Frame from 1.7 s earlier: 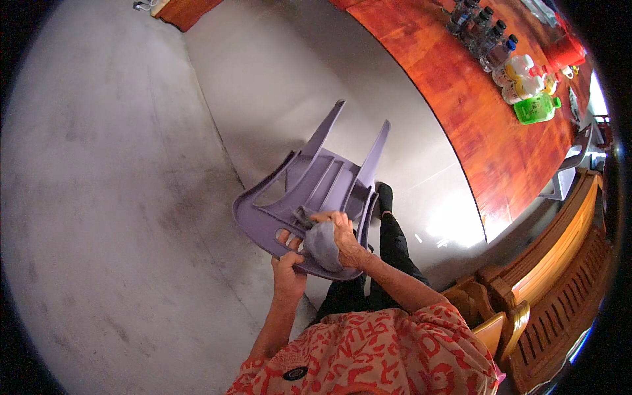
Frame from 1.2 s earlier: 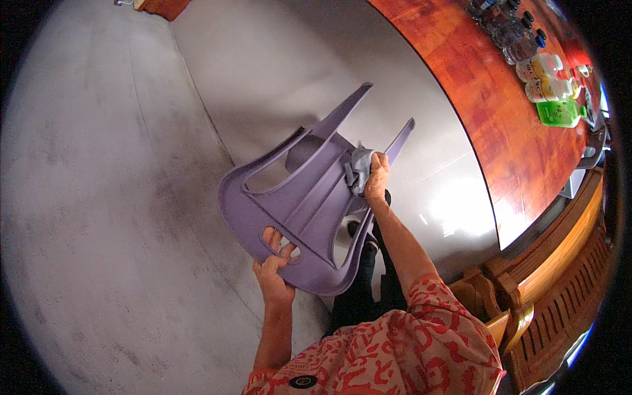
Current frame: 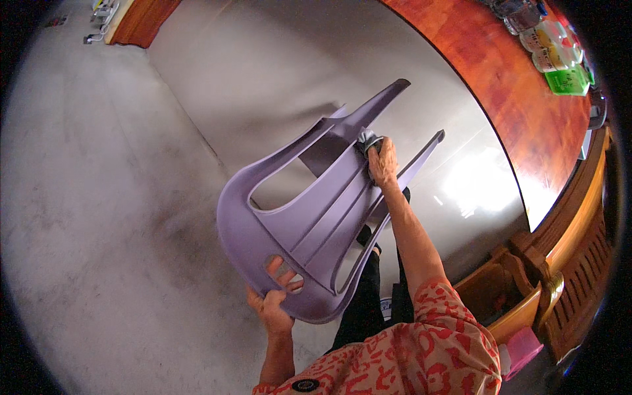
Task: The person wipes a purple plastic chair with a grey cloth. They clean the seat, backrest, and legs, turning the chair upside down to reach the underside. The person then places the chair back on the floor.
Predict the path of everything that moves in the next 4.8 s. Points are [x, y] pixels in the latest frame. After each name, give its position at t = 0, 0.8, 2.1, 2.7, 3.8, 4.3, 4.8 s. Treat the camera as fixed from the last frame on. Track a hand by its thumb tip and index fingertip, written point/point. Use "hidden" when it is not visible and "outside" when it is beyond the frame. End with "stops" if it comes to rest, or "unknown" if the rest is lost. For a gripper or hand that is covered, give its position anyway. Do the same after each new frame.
purple plastic chair: [331, 197] [342, 194] [342, 204] [314, 202] [311, 208] [311, 222] [319, 216]
grey cloth: [369, 144] [279, 223] [287, 206] [223, 197] [231, 241] [304, 296] [244, 234]
left hand: [282, 292]/[256, 258] [282, 294]/[265, 261] [274, 296]/[261, 261] [267, 291]/[257, 256] [231, 264]/[256, 243] [223, 267]/[246, 234] [228, 260]/[249, 233]
right hand: [369, 148]/[377, 140] [305, 248]/[291, 225] [288, 199]/[293, 180] [223, 185]/[224, 164] [248, 262]/[229, 238] [314, 315]/[298, 309] [257, 237]/[241, 219]

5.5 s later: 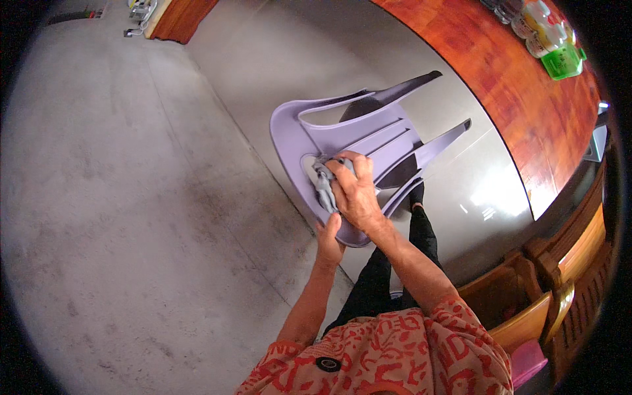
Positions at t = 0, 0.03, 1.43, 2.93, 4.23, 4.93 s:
purple plastic chair: [365, 141] [364, 140] [371, 155] [370, 157] [340, 171] [335, 176]
grey cloth: [325, 184] [322, 182] [430, 165] [328, 217] [435, 133] [422, 145]
left hand: [319, 207]/[328, 188] [324, 212]/[331, 196] [289, 211]/[308, 198] [303, 210]/[321, 198] [267, 240]/[265, 227] [267, 248]/[259, 236]
right hand: [337, 183]/[330, 166] [336, 179]/[329, 162] [433, 174]/[435, 166] [336, 212]/[343, 201] [434, 136]/[439, 129] [427, 151]/[427, 135]

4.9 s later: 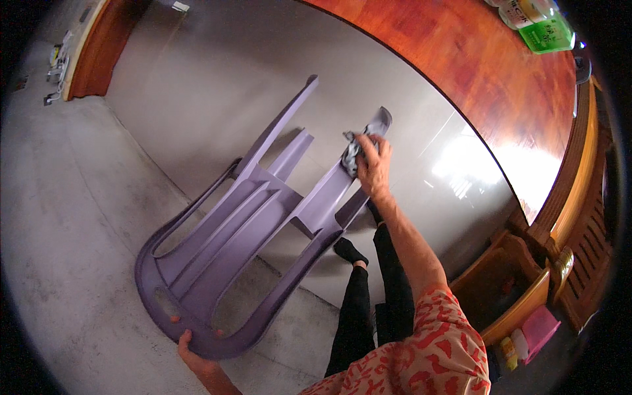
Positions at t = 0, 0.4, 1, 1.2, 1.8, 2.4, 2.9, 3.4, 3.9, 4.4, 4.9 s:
purple plastic chair: [247, 222] [251, 217] [248, 219] [250, 220] [256, 242] [258, 232] [267, 220] [270, 217] [258, 214] [259, 215] [265, 216]
grey cloth: [354, 152] [358, 135] [307, 210] [322, 197] [270, 195] [261, 150] [308, 133] [364, 94] [313, 140] [352, 115] [268, 139]
left hand: [185, 333]/[178, 316] [200, 331]/[193, 315] [208, 333]/[196, 315] [213, 332]/[200, 315] [175, 330]/[186, 308] [166, 310]/[170, 311] [170, 327]/[173, 327] [170, 330]/[176, 333] [163, 326]/[169, 328] [158, 326]/[168, 333] [168, 331]/[177, 341]
right hand: [363, 158]/[359, 137] [369, 140]/[366, 120] [318, 216]/[304, 202] [332, 196]/[323, 186] [285, 199]/[267, 185] [272, 167]/[259, 152] [321, 137]/[313, 122] [359, 107]/[364, 101] [307, 169]/[314, 154] [352, 129]/[356, 116] [274, 147]/[272, 131]

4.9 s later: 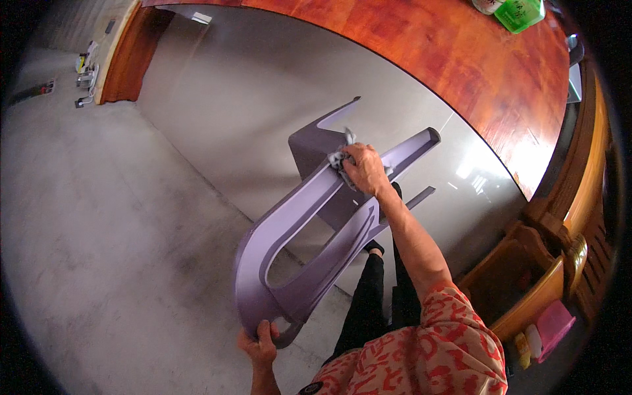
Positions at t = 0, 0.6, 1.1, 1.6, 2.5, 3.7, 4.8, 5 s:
purple plastic chair: [346, 217] [349, 225] [322, 261] [351, 231] [341, 238] [338, 230] [335, 236] [339, 229]
grey cloth: [341, 158] [347, 162] [289, 205] [276, 232] [260, 257] [352, 191] [344, 165] [361, 148]
left hand: [262, 320]/[269, 328] [270, 319]/[273, 327] [265, 314]/[269, 321] [269, 314]/[270, 321] [254, 307]/[259, 300] [254, 299]/[260, 304] [264, 314]/[265, 319] [263, 309]/[264, 315]
right hand: [346, 164]/[343, 151] [355, 166]/[355, 154] [293, 210]/[299, 198] [285, 243]/[285, 219] [267, 301]/[256, 277] [368, 205]/[360, 188] [352, 150]/[361, 146] [367, 138]/[376, 121]

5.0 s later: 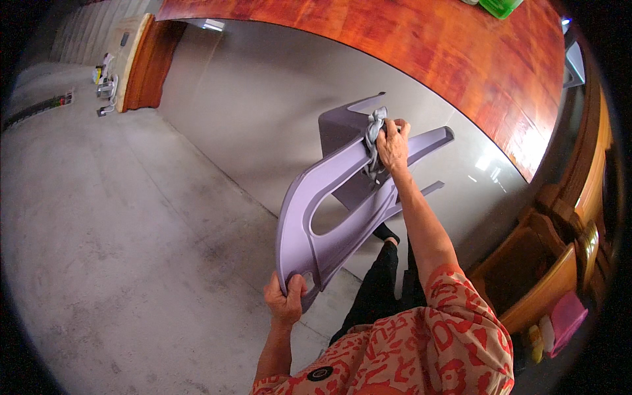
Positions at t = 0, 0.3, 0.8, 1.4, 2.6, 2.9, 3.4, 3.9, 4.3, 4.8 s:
purple plastic chair: [357, 205] [356, 205] [354, 212] [354, 215] [342, 222] [360, 182] [344, 208] [346, 219] [356, 198] [353, 198]
grey cloth: [374, 140] [369, 152] [362, 145] [359, 152] [335, 174] [311, 213] [342, 182] [342, 205] [338, 154] [345, 141]
left hand: [295, 274]/[295, 281] [294, 274]/[295, 281] [295, 277]/[297, 282] [297, 279]/[298, 284] [295, 282]/[295, 288] [295, 287]/[293, 292] [286, 291]/[284, 290] [302, 273]/[289, 270] stops
right hand: [378, 131]/[386, 117] [376, 157]/[378, 144] [355, 161]/[361, 151] [368, 162]/[364, 151] [337, 186]/[342, 168] [318, 226]/[310, 198] [349, 188]/[350, 174] [352, 211]/[348, 200] [348, 158]/[338, 143] [346, 159]/[337, 153]

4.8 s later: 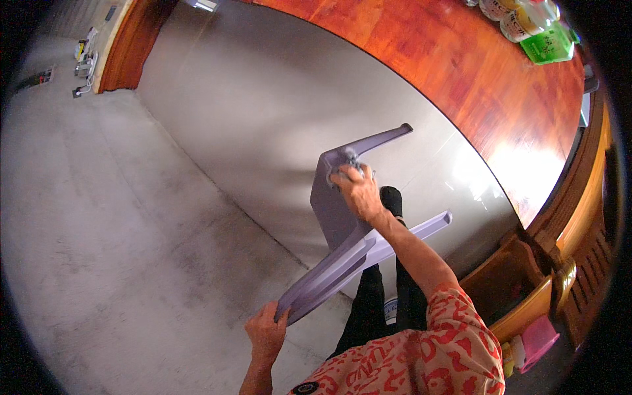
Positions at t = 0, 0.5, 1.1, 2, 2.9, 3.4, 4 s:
purple plastic chair: [351, 237] [350, 237] [348, 240] [352, 238] [334, 239] [331, 198] [359, 174]
grey cloth: [346, 165] [333, 178] [375, 208] [431, 204] [327, 292] [344, 246] [373, 241]
left hand: [288, 310]/[277, 310] [288, 311]/[277, 309] [282, 302]/[270, 298] [277, 304]/[271, 296] [306, 309]/[303, 297] [354, 271]/[358, 259] [388, 274]/[394, 258]
right hand: [345, 186]/[335, 178] [341, 188]/[332, 179] [375, 222]/[382, 205] [424, 216]/[436, 206] [330, 279]/[322, 276] [355, 241]/[351, 242] [389, 238]/[385, 238]

